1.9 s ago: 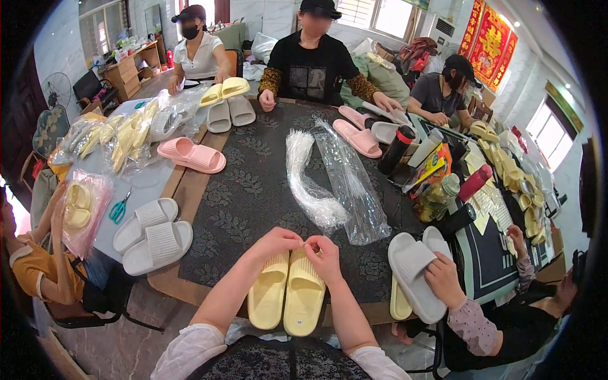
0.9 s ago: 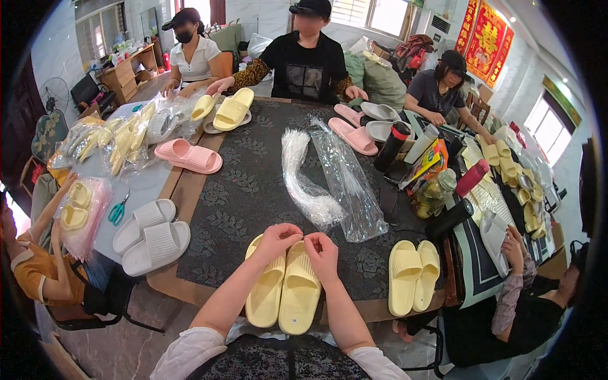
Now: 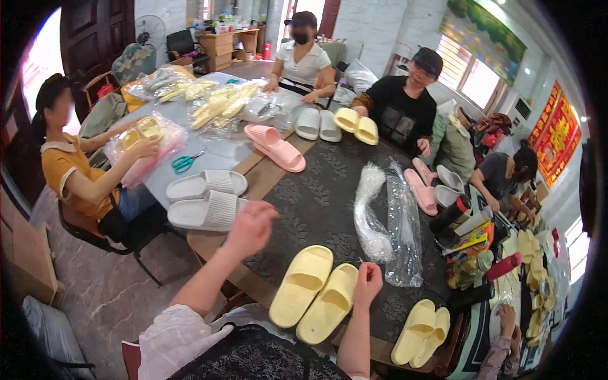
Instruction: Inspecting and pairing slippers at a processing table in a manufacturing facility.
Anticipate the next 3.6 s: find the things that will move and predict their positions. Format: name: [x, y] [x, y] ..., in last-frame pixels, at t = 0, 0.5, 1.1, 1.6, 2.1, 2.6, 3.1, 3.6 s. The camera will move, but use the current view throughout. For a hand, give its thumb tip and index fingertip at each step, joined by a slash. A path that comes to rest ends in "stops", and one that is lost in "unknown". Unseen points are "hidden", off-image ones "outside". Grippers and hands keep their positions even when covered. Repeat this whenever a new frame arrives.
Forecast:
pair of yellow slippers: [315, 294] [316, 295] [323, 288] [423, 320] [432, 322] [423, 313] stops
pair of gray slippers: [207, 201] [212, 200] [266, 252] [301, 272] [328, 288] [318, 291] stops
left hand: [266, 224]/[274, 216] [200, 203]/[200, 176] [259, 247]/[265, 226] [296, 271]/[300, 248] [325, 301]/[334, 272] [344, 257]/[347, 248] [349, 251]/[348, 250] [350, 251]/[349, 251]
right hand: [365, 264]/[364, 265] [342, 294]/[345, 294] [326, 289]/[333, 296] [424, 328]/[427, 334] [436, 321]/[454, 325] [354, 263]/[357, 266] [354, 259]/[357, 258] [354, 257]/[356, 257]

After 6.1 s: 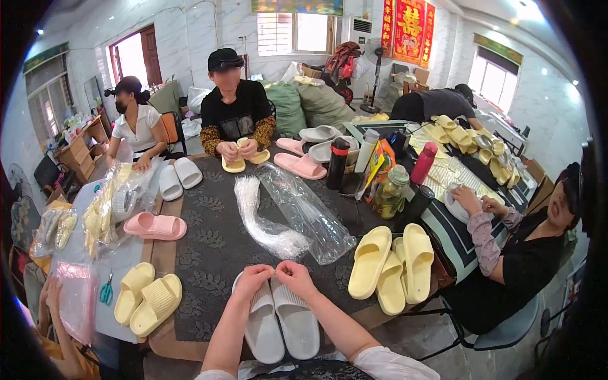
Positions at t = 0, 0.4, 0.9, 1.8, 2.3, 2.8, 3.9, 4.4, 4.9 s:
pair of gray slippers: [277, 315] [277, 315] [277, 314] [281, 314] [280, 308] [280, 307] [413, 241] [413, 248] [412, 252]
pair of yellow slippers: [148, 299] [148, 299] [148, 299] [148, 299] [148, 299] [150, 296] [240, 312] [243, 317] [245, 318]
left hand: [272, 272]/[275, 273] [269, 268]/[271, 269] [271, 268]/[272, 269] [258, 257]/[260, 260] [256, 264]/[244, 246] [147, 299]/[140, 278] [238, 313]/[230, 300] [242, 315]/[233, 301] [247, 318]/[237, 304]
right hand: [277, 272]/[277, 272] [275, 270]/[275, 269] [276, 270]/[277, 269] [282, 274]/[284, 272] [271, 316]/[293, 310] [275, 312]/[288, 309] [412, 241]/[425, 242] [407, 263]/[436, 243] [418, 246]/[441, 232]

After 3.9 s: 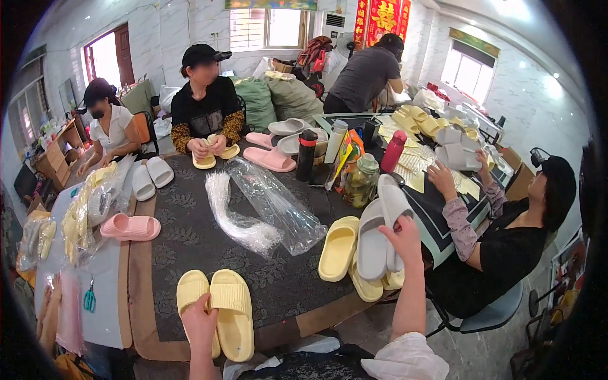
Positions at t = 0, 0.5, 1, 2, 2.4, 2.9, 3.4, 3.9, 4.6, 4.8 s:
pair of yellow slippers: [218, 309] [221, 313] [224, 314] [243, 313] [246, 316] stops
thin plastic loop tie: hidden hidden hidden [275, 255] [252, 274] [242, 262] [243, 268] stops
left hand: [216, 310]/[207, 297] [220, 312]/[210, 297] [225, 314]/[215, 301] [253, 323]/[231, 297] [234, 293]/[218, 271] [236, 264]/[235, 262] [240, 268]/[240, 267] [242, 271]/[241, 270] stops
right hand: [383, 228]/[397, 228] [380, 250]/[408, 229] [390, 232]/[412, 218] [278, 257]/[280, 253] [253, 277]/[264, 276] [247, 268]/[248, 266] [247, 271]/[248, 268] stops

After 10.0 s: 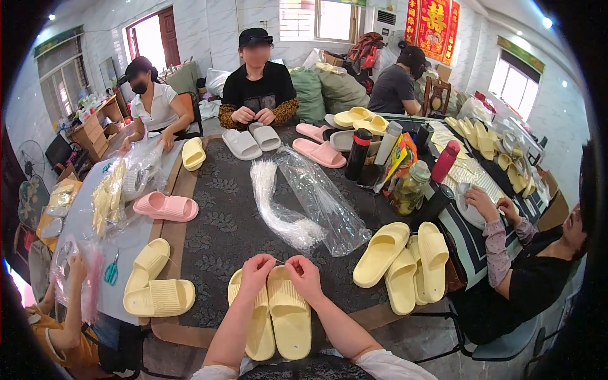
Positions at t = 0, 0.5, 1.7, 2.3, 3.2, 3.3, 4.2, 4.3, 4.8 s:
pair of yellow slippers: [272, 313] [273, 314] [274, 314] [274, 313] [275, 313] [274, 314] [276, 311] [273, 311] [275, 301]
right hand: [287, 266]/[288, 265] [288, 266]/[289, 265] [288, 268]/[290, 266] [288, 267]/[290, 266] [289, 268]/[291, 266] [289, 268]/[290, 267] [514, 316]/[492, 196] [505, 282]/[427, 156] outside

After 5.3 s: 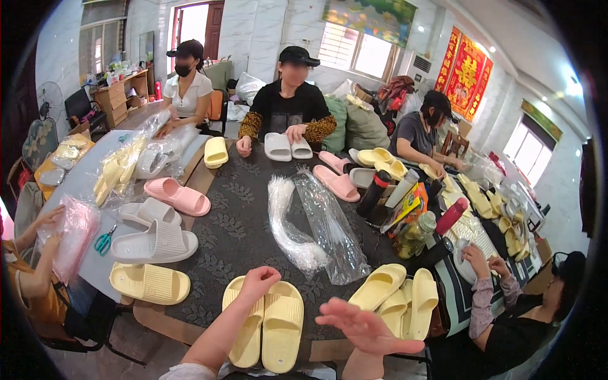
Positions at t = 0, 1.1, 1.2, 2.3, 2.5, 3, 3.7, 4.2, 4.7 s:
pair of yellow slippers: [265, 323] [266, 322] [266, 322] [260, 321] [263, 317] [333, 305] [420, 281] [414, 288] [404, 278]
pair of yellow slippers: [149, 283] [149, 283] [149, 283] [149, 283] [149, 283] [149, 283] [192, 273] [200, 294] [198, 295]
pair of gray slippers: [154, 235] [154, 235] [154, 235] [154, 235] [157, 231] [159, 231] [175, 231] [179, 243] [172, 237]
thin plastic loop tie: [280, 277] [281, 276] [282, 276] [256, 274] [256, 274] hidden hidden hidden hidden
left hand: [279, 277]/[278, 276] [279, 276]/[278, 275] [279, 274]/[278, 274] [143, 259]/[133, 239] [141, 266]/[134, 243] [146, 265]/[145, 244] [163, 266]/[165, 255] [204, 296]/[194, 271] [186, 278]/[165, 256]
right hand: [426, 344]/[355, 316] [286, 298]/[334, 236] [285, 289]/[333, 232] [256, 332]/[276, 324] [254, 321]/[271, 326] [334, 318]/[342, 322] [420, 282]/[426, 286] [396, 307]/[414, 298] [259, 319]/[263, 303]

